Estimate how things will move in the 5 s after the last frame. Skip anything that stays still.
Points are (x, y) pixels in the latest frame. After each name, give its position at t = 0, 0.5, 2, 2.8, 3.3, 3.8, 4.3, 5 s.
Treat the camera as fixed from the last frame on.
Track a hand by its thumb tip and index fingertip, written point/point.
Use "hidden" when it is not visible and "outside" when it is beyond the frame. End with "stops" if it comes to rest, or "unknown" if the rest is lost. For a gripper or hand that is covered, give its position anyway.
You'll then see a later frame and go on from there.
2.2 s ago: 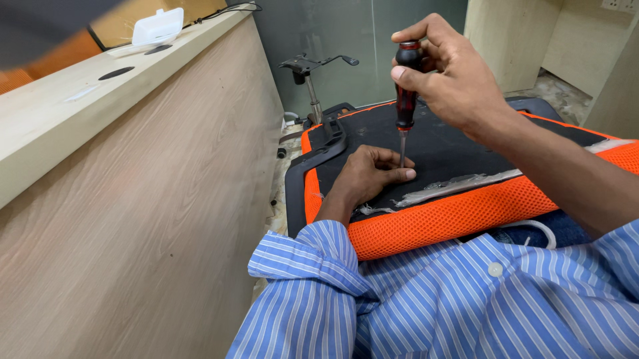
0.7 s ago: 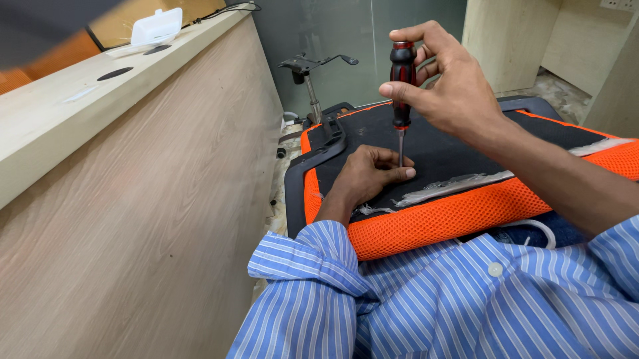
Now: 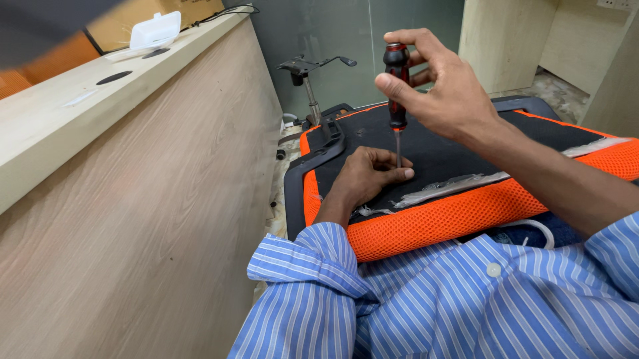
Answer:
right hand: (383, 85)/(392, 39) (376, 93)/(397, 43) (381, 98)/(388, 48) (384, 105)/(398, 40) (390, 91)/(400, 26) (381, 97)/(391, 31) (383, 92)/(393, 30) (383, 89)/(396, 34)

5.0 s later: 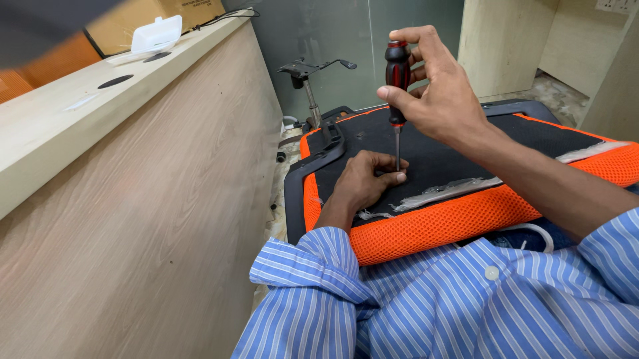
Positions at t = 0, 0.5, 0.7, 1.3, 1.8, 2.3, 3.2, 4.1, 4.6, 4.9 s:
right hand: (384, 94)/(396, 40) (383, 100)/(400, 40) (387, 91)/(386, 38) (383, 89)/(402, 36) (383, 94)/(403, 41) (388, 81)/(394, 42) (393, 76)/(386, 45) (393, 85)/(400, 39) (395, 90)/(413, 43) (399, 79)/(408, 44)

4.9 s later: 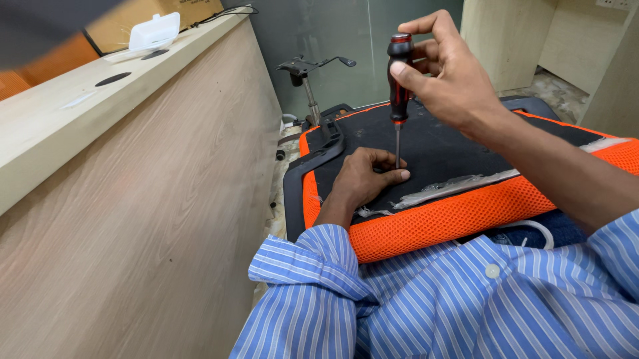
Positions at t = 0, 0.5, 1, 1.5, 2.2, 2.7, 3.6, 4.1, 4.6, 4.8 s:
right hand: (399, 72)/(408, 36) (404, 66)/(409, 25) (395, 75)/(403, 34) (389, 85)/(409, 33) (403, 73)/(406, 24) (397, 72)/(397, 36) (381, 87)/(408, 30) (392, 77)/(406, 34) (394, 71)/(394, 34) (393, 79)/(401, 37)

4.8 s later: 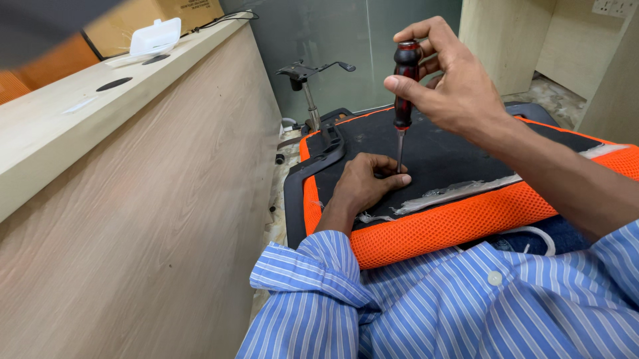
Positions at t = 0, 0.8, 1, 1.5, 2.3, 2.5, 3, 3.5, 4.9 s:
red and black screwdriver: (403, 104) (400, 106) (396, 103) (395, 102) (392, 105) (394, 106) (396, 102) (391, 101) (391, 100)
left hand: (408, 182)/(403, 171) (408, 182)/(403, 172) (408, 181)/(402, 172) (410, 182)/(403, 171) (411, 183)/(401, 177) (410, 182)/(400, 178) (406, 179)/(402, 171) (404, 172)/(404, 165) (401, 170)/(400, 161)
right hand: (394, 85)/(402, 44) (383, 89)/(394, 47) (397, 79)/(391, 43) (390, 83)/(391, 42) (382, 95)/(387, 49) (377, 97)/(387, 44) (382, 92)/(393, 39) (381, 88)/(378, 40) (370, 90)/(390, 39)

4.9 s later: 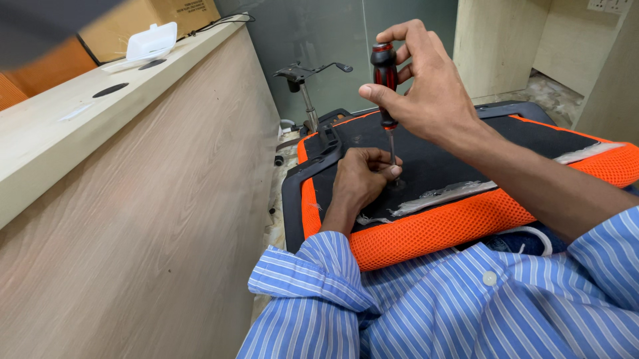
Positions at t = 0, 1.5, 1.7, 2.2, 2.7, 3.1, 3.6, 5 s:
left hand: (398, 172)/(397, 162) (406, 173)/(387, 174) (409, 165)/(414, 159) (409, 170)/(393, 170) (406, 177)/(400, 172) (410, 178)/(397, 170) (404, 178)/(399, 172) (404, 173)/(391, 170)
right hand: (366, 92)/(385, 40) (380, 86)/(380, 41) (382, 83)/(376, 39) (374, 81)/(384, 26) (362, 95)/(379, 38) (375, 85)/(378, 32) (370, 85)/(382, 31) (369, 85)/(383, 32)

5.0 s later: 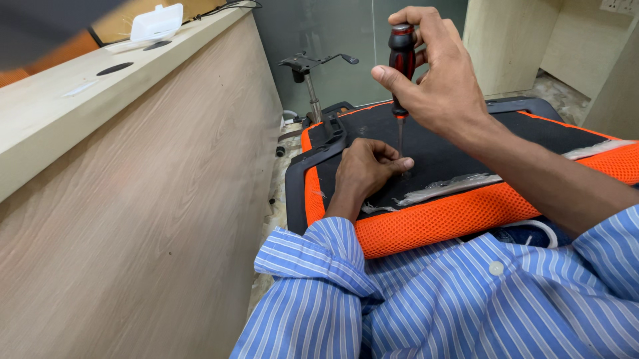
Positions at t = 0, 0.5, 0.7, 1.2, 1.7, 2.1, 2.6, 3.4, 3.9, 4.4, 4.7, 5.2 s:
right hand: (379, 74)/(396, 19) (380, 75)/(395, 24) (385, 76)/(393, 25) (377, 72)/(396, 19) (397, 62)/(403, 15) (396, 65)/(395, 25) (403, 68)/(393, 24) (393, 73)/(398, 16) (396, 66)/(398, 15) (392, 64)/(395, 21) (397, 64)/(407, 7) (395, 70)/(406, 19)

